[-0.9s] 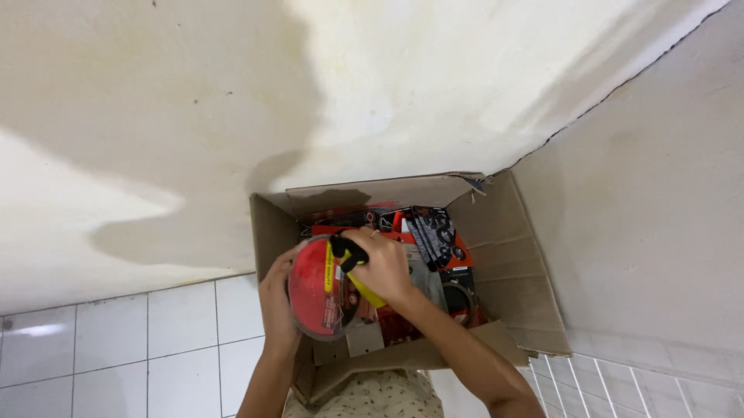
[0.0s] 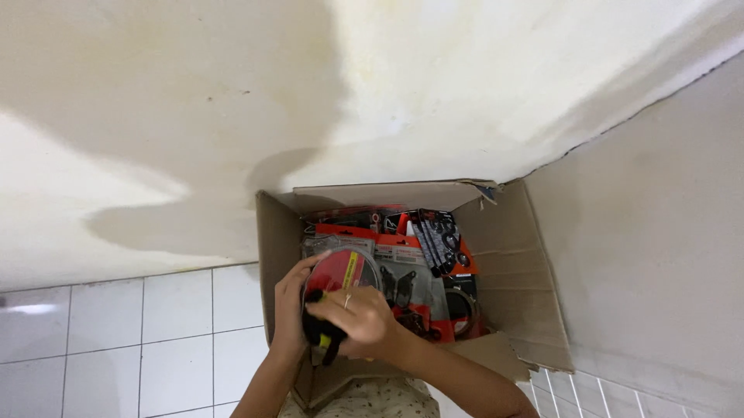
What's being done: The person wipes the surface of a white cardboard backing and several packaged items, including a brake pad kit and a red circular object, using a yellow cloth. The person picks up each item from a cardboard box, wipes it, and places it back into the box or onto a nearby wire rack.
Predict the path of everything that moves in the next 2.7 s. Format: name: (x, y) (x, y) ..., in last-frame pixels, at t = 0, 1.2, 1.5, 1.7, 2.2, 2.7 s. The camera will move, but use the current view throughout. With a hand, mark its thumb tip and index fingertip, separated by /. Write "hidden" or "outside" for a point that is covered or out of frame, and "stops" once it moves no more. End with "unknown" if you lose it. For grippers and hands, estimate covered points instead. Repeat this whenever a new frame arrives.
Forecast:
red circular packaged part: (343, 284) (331, 288) (340, 282) (327, 286) (334, 289) (336, 262)
yellow and black cloth: (323, 329) (366, 286) (331, 324) (360, 270) (365, 274) (389, 269)
left hand: (301, 269)/(327, 255) (300, 266)/(323, 249) (301, 265)/(322, 249) (298, 268)/(316, 254) (305, 274)/(322, 260) (272, 269)/(278, 243)
right hand: (327, 301)/(325, 289) (339, 274)/(355, 263) (321, 313)/(329, 300) (338, 258)/(348, 250) (350, 256)/(354, 247) (372, 260)/(386, 242)

